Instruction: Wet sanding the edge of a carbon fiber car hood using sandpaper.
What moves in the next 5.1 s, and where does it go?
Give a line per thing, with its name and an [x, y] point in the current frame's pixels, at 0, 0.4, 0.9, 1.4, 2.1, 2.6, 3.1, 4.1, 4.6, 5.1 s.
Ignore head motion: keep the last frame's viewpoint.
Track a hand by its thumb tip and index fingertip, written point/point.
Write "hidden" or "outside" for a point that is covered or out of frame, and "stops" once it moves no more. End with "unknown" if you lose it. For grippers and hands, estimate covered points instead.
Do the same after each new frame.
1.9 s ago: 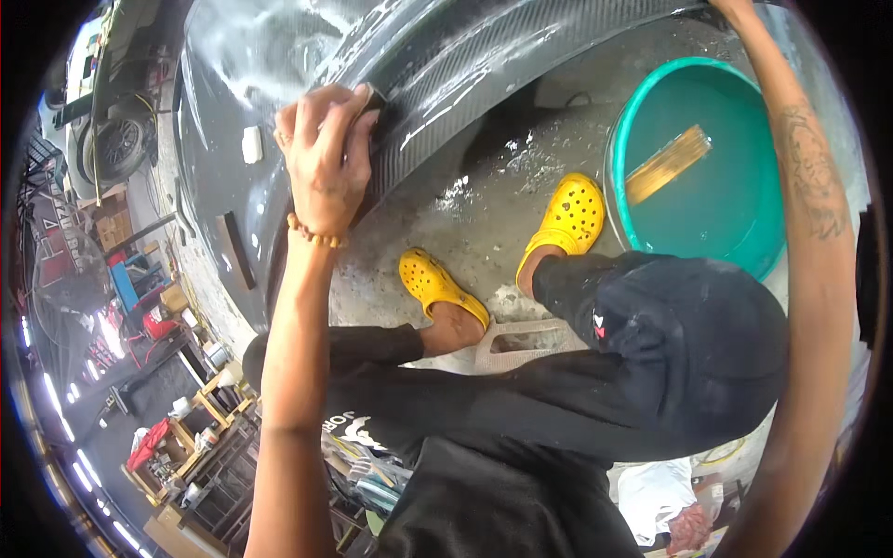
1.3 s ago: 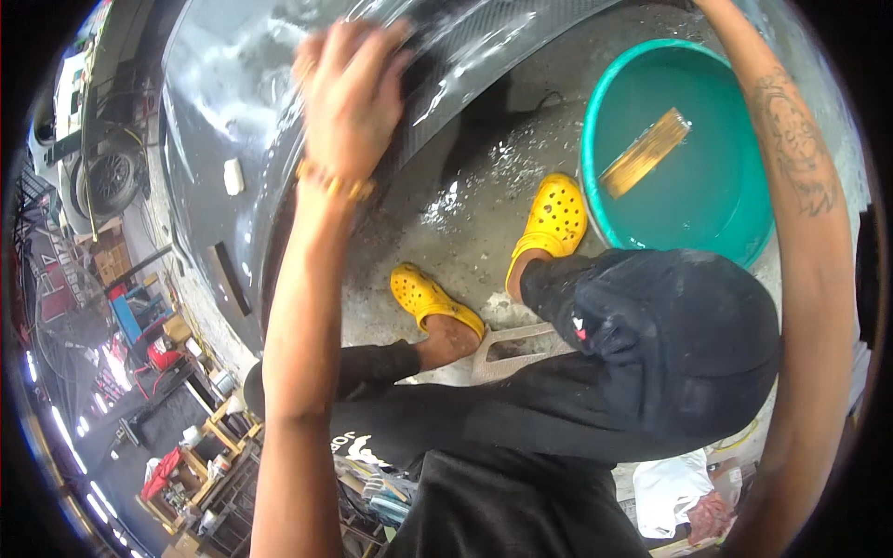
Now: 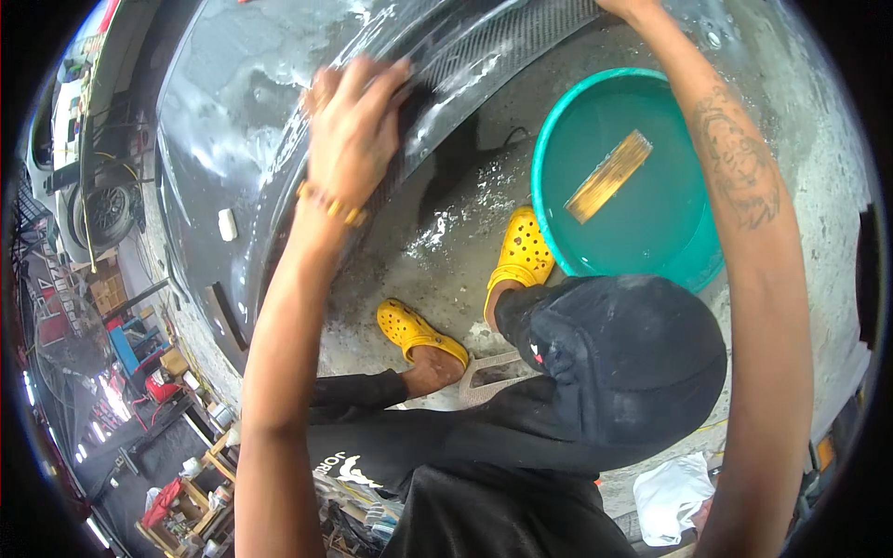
black sandpaper sheet: [406, 95] [425, 85] [393, 104] [396, 106] [421, 50] outside [455, 1] outside outside outside
left hand: [394, 97]/[409, 67] [411, 84]/[424, 58] [385, 108]/[397, 83] [384, 106]/[405, 72] [420, 58]/[428, 31] outside [456, 6]/outside [423, 13]/[404, 1] [446, 2]/outside [465, 2]/outside

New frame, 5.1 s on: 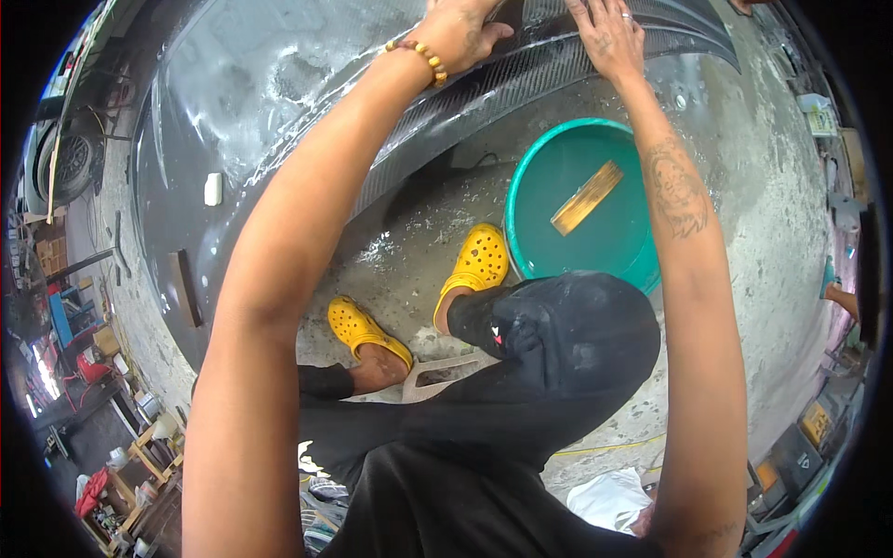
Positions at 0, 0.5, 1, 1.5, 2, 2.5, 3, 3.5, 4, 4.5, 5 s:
black sandpaper sheet: [509, 14] [470, 117] [443, 164] [363, 233] [567, 87] [631, 120] [670, 145] [377, 211] [373, 230] [367, 224] [370, 234]
dark brown sanding block: [186, 289] [186, 289] [186, 289] [186, 289] [186, 289] [197, 244] [279, 295] [269, 324] [287, 367] [305, 366] [304, 374]
white rectangular foam sanding pad: hidden hidden hidden [405, 257] [567, 121] hidden hidden hidden hidden hidden hidden
left hand: [499, 36]/[493, 8] [462, 123]/[462, 100] [439, 169]/[433, 156] [352, 217]/[371, 210] [266, 204]/[242, 200] [209, 237]/[192, 234] [294, 218]/[318, 188] [346, 207]/[343, 177] [328, 244]/[354, 212] [343, 239]/[364, 208] [343, 244]/[358, 216]
right hand: [571, 2]/outside [584, 14]/[593, 1] [646, 5]/outside [509, 213]/[494, 165] [592, 117]/[607, 74] [610, 250]/[616, 220] [680, 146]/[681, 121] [418, 223]/[420, 209] [379, 198]/[399, 199] [374, 207]/[394, 200] [387, 209]/[374, 194]

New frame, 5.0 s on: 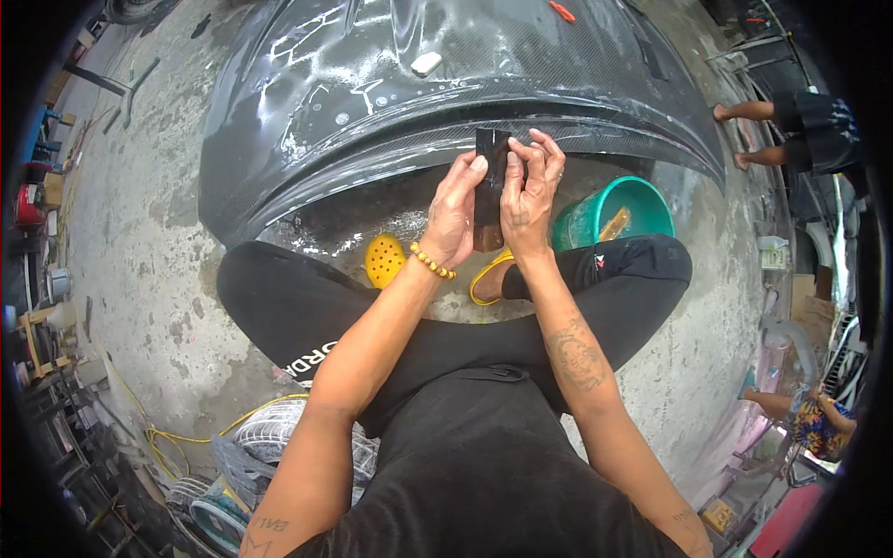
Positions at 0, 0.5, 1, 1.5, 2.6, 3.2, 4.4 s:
black sandpaper sheet: [490, 167] [410, 171] [403, 157] [511, 149] [252, 237] hidden [236, 238]
dark brown sanding block: [488, 202] [404, 169] hidden hidden hidden hidden hidden
left hand: [473, 160]/[488, 150] [398, 189]/[432, 160] [404, 179]/[436, 143] [508, 171]/[521, 140] [265, 241]/[244, 217] [334, 206]/[316, 184] [270, 222]/[244, 205]
right hand: [512, 157]/[509, 142] [678, 235]/[693, 225] [637, 236]/[644, 234] [653, 240]/[656, 237] [669, 248]/[672, 239] [676, 241]/[670, 236] [670, 251]/[674, 239]

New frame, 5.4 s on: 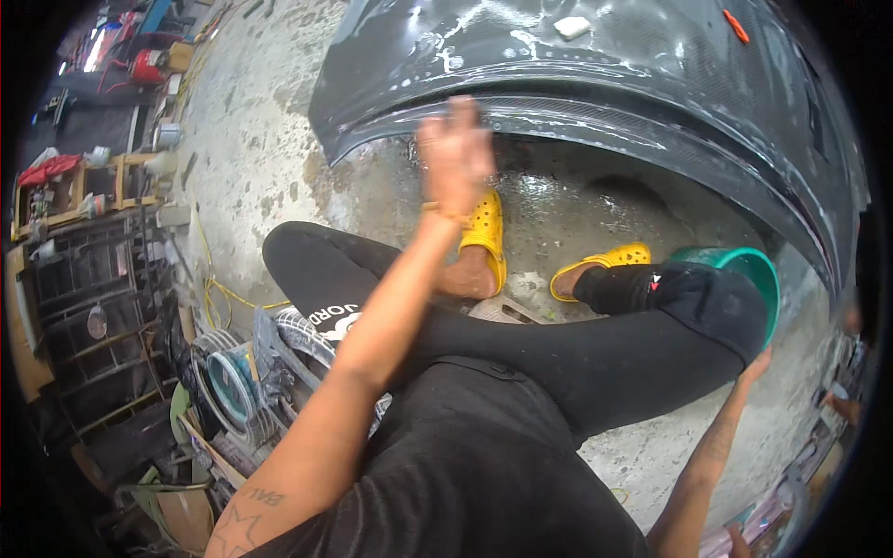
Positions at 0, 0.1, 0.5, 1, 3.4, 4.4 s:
black sandpaper sheet: [442, 110] [454, 108] [502, 104] [664, 150] outside outside
small white soap bar: [572, 25] [572, 25] [572, 25] [572, 25] [566, 23] [752, 186]
left hand: [484, 133]/[483, 106] [603, 141]/[608, 111] [497, 126]/[533, 103] [646, 161]/[684, 167] outside outside
right hand: [763, 334]/[762, 333] [758, 323]/[758, 323] [735, 315]/[737, 317] [731, 313]/[734, 317] [546, 41]/[554, 28] [745, 178]/[746, 179]

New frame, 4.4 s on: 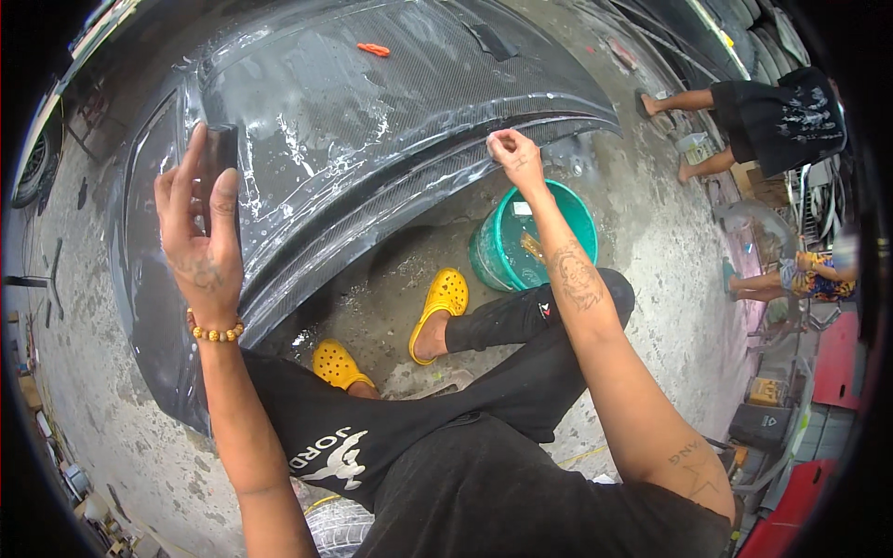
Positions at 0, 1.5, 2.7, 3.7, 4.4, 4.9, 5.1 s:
black sandpaper sheet: [218, 153] [316, 151] [417, 200] [444, 204] [466, 189] [369, 230] [373, 225]
dark brown sanding block: [211, 184] [300, 170] hidden hidden hidden [360, 235] [364, 230]
small white soap bar: [497, 145] [369, 135] stops
left hand: [230, 171]/[207, 125] [323, 174]/[307, 120] [406, 221]/[443, 198] [431, 219]/[463, 196] [460, 205]/[491, 182] [362, 253]/[387, 216] [360, 249]/[390, 210]
right hand: [489, 138]/[491, 136] [498, 135]/[502, 114] [581, 232]/[585, 232] [591, 232]/[596, 228] [585, 218]/[590, 218] [583, 213]/[587, 210] [587, 213]/[592, 211]

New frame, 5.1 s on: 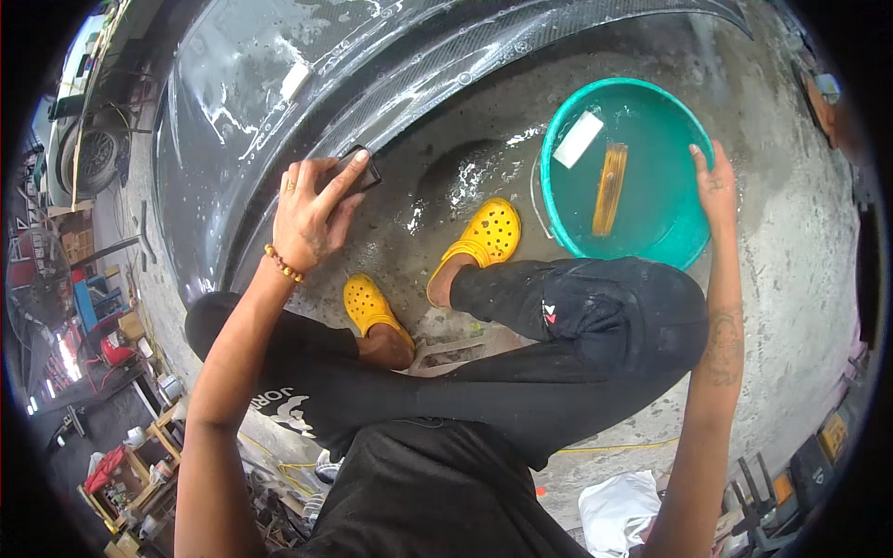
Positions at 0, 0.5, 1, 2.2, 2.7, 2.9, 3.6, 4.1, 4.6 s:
black sandpaper sheet: [356, 170] [364, 165] [304, 157] [230, 270] [240, 284] [240, 289] [283, 275] [290, 250] [288, 248]
dark brown sanding block: [343, 179] [354, 174] hidden [224, 288] [232, 299] [230, 304] [273, 288] [282, 265] [279, 260]
left hand: [351, 197]/[367, 152] [369, 188]/[379, 145] [311, 179]/[305, 134] [239, 299]/[219, 248] [245, 325]/[228, 267] [245, 326]/[227, 269] [286, 305]/[274, 249] [294, 278]/[285, 226] [290, 273]/[281, 222]
right hand: [695, 144]/[703, 141] [698, 137]/[707, 130] [680, 130]/[689, 128] [411, 207]/[407, 184] [421, 175]/[404, 128] [427, 163]/[425, 107] [440, 107]/[479, 52] [433, 118]/[453, 72] [428, 117]/[447, 72]

